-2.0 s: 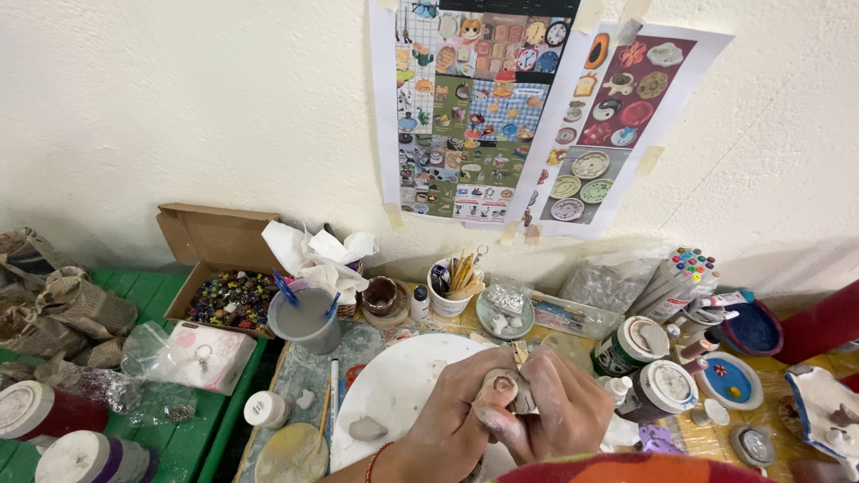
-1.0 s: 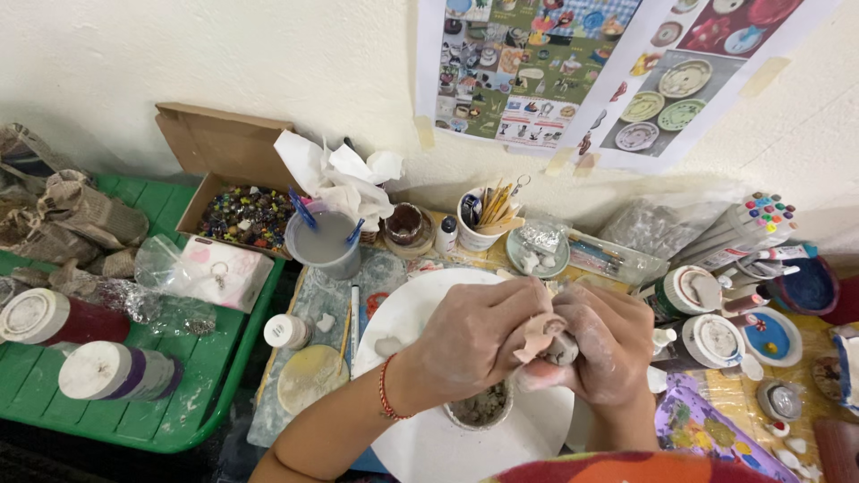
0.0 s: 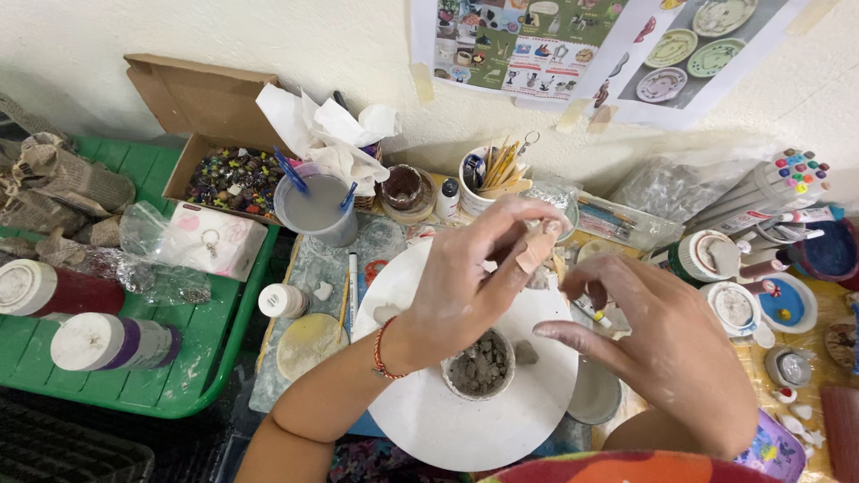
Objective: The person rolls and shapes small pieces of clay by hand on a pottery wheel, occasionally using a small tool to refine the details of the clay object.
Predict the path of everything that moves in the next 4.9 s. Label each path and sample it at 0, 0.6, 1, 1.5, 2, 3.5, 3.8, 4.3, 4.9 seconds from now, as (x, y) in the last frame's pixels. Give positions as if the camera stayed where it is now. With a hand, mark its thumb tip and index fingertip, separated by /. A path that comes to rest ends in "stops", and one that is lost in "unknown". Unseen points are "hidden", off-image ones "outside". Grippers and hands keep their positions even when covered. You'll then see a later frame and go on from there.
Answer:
grey clay ball: (540, 272) (551, 267) (536, 279) (547, 275) (518, 289) hidden (462, 247) (469, 263) (479, 266)
tiny grey clay scrap: hidden hidden (620, 325) (534, 342) stops
small clear spray bottle: (653, 310) (653, 310) (653, 310) (653, 310) (653, 310) (653, 310) (653, 310) (657, 333) (559, 394)
left hand: (548, 241)/(553, 215) (557, 263)/(577, 245) (542, 247)/(563, 232) (541, 252)/(554, 271) (495, 244)/(572, 245) (458, 194)/(534, 154) (440, 169)/(490, 133) (465, 188)/(524, 150) (467, 181)/(537, 158)
right hand: (550, 337)/(578, 291) (541, 305)/(559, 272) (588, 325)/(599, 315) (573, 344)/(560, 314) (570, 262)/(565, 142) (446, 189)/(545, 72) (724, 332)/(751, 307) (638, 323)/(690, 320) (543, 377)/(618, 321)

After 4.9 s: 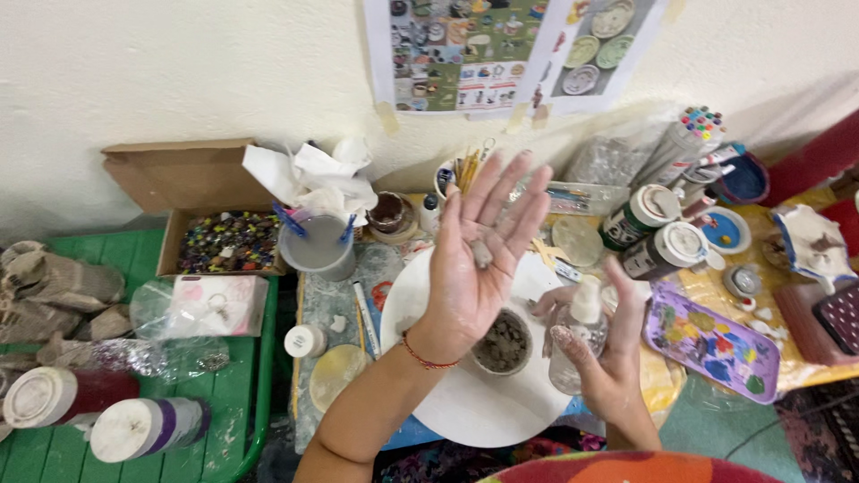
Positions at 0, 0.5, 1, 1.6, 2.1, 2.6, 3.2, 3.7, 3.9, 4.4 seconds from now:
grey clay ball: (481, 254) (486, 257) (485, 259) (487, 256) (480, 255) (486, 261) (504, 291) (498, 311) (499, 301) (495, 295)
small clear spray bottle: (577, 338) (555, 317) (558, 318) (668, 261) (617, 275) stops
left hand: (452, 185)/(503, 152) (450, 187)/(521, 156) (449, 185)/(519, 157) (458, 188)/(511, 157) (451, 186)/(501, 146) (476, 194)/(513, 153) (484, 224)/(551, 192) (427, 235)/(539, 208) (461, 217)/(530, 189) (453, 209)/(531, 166)
right hand: (559, 333)/(604, 268) (521, 306)/(560, 278) (527, 304)/(556, 280) (656, 250)/(711, 230) (595, 273)/(629, 233) (634, 264)/(639, 222) (513, 295)/(528, 246) (508, 319)/(501, 277) (512, 306)/(499, 264) (515, 273)/(490, 247)

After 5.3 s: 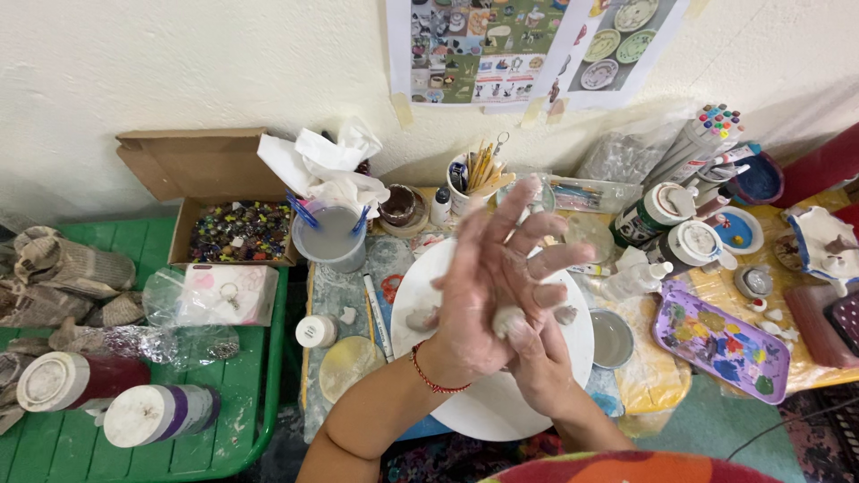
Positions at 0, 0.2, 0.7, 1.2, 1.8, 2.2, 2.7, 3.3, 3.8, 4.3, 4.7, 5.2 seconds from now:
grey clay ball: (509, 322) (507, 311) (519, 272) (522, 295) (519, 293) (517, 292) (515, 291) (515, 300) (527, 295) (519, 301) (513, 305) (516, 289)
left hand: (473, 210)/(536, 197) (489, 204)/(543, 185) (478, 224)/(548, 202) (501, 225)/(583, 209) (481, 220)/(536, 180) (517, 231)/(538, 183) (474, 219)/(519, 163) (471, 224)/(526, 173) (504, 211)/(557, 184) (481, 241)/(542, 190) (468, 219)/(520, 190) (494, 219)/(555, 189)
right hand: (513, 322)/(503, 262) (514, 310)/(523, 245) (525, 276)/(547, 229) (532, 285)/(510, 251) (523, 302)/(506, 260) (532, 311)/(570, 240) (521, 292)/(508, 261) (530, 295)/(511, 265) (535, 296)/(508, 251) (533, 306)/(501, 267) (527, 315)/(504, 261) (517, 294)/(515, 260)

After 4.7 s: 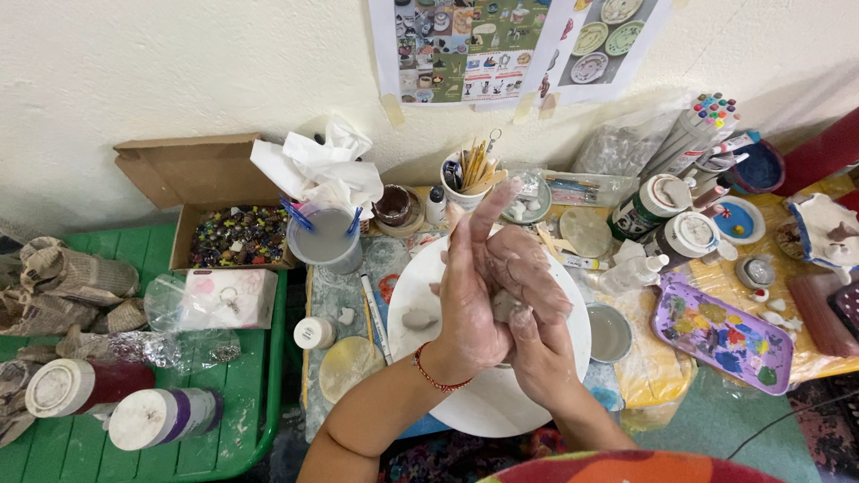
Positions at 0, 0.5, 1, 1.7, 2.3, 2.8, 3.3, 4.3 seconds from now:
grey clay ball: (506, 306) (509, 290) (509, 288) (509, 299) (521, 314) (507, 312) (510, 315) (512, 316)
left hand: (459, 221)/(510, 192) (483, 220)/(544, 190) (489, 221)/(534, 173) (460, 240)/(555, 227) (477, 232)/(564, 218) (438, 230)/(572, 185) (460, 225)/(559, 181) (473, 242)/(549, 231)
right hand: (520, 315)/(497, 262) (512, 295)/(509, 261) (520, 306)/(514, 258) (513, 298)/(506, 279) (537, 307)/(512, 266) (529, 311)/(511, 268) (519, 310)/(511, 275) (525, 320)/(527, 281)

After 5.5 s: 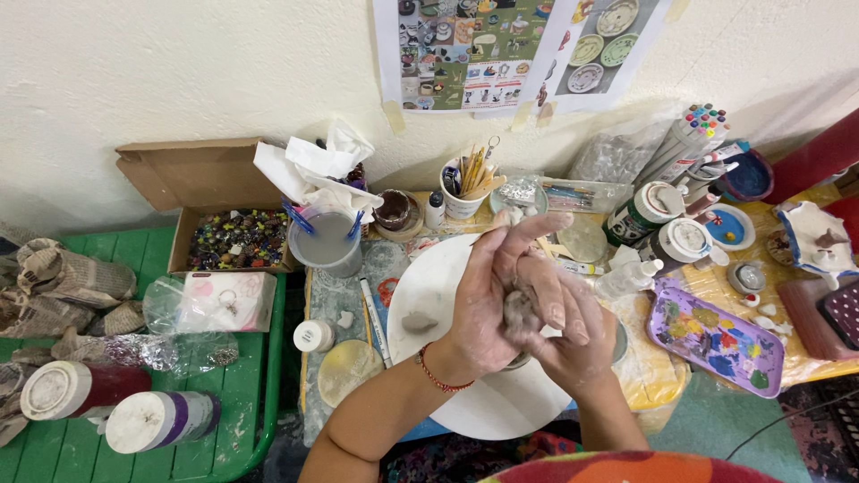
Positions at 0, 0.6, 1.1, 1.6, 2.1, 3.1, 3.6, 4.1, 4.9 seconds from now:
grey clay ball: (519, 314) (530, 318) (521, 319) (527, 305) (529, 303) (525, 325) (526, 310) (529, 338) (536, 319)
left hand: (495, 229)/(567, 220) (517, 252)/(595, 276) (501, 242)/(596, 298) (509, 226)/(578, 247) (484, 229)/(561, 224) (454, 254)/(558, 233) (421, 262)/(540, 200) (476, 260)/(598, 300) (483, 253)/(617, 225)
right hand: (503, 329)/(540, 268) (532, 314)/(526, 258) (525, 322)/(520, 278) (534, 314)/(533, 275) (529, 333)/(524, 269) (523, 345)/(533, 294) (535, 319)/(534, 291) (528, 334)/(526, 303) (583, 317)/(567, 273)

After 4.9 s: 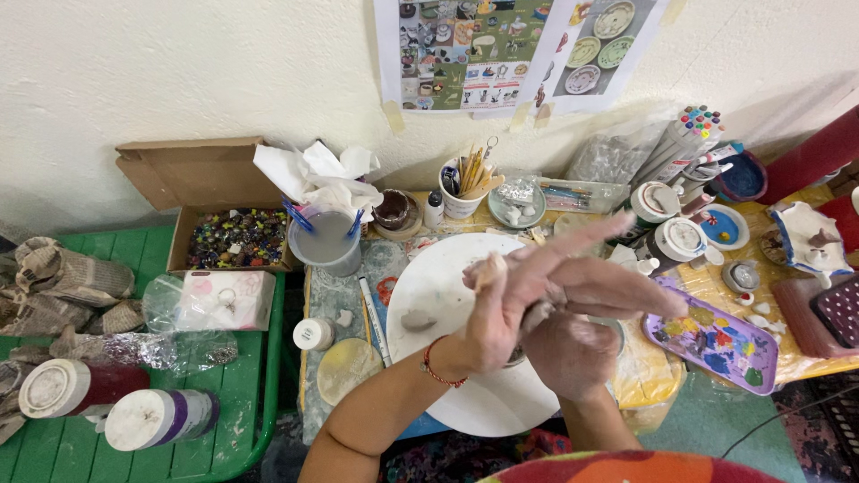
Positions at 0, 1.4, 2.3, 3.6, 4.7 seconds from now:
grey clay ball: (536, 317) (518, 313) (510, 315) (500, 321) (522, 326)
left hand: (485, 250)/(615, 224) (497, 249)/(537, 200) (463, 232)/(556, 209) (466, 236)/(560, 243) (491, 245)/(568, 251)
right hand: (581, 316)/(565, 273) (523, 318)/(537, 252) (520, 323)/(511, 270) (531, 325)/(514, 275) (531, 314)/(509, 274)

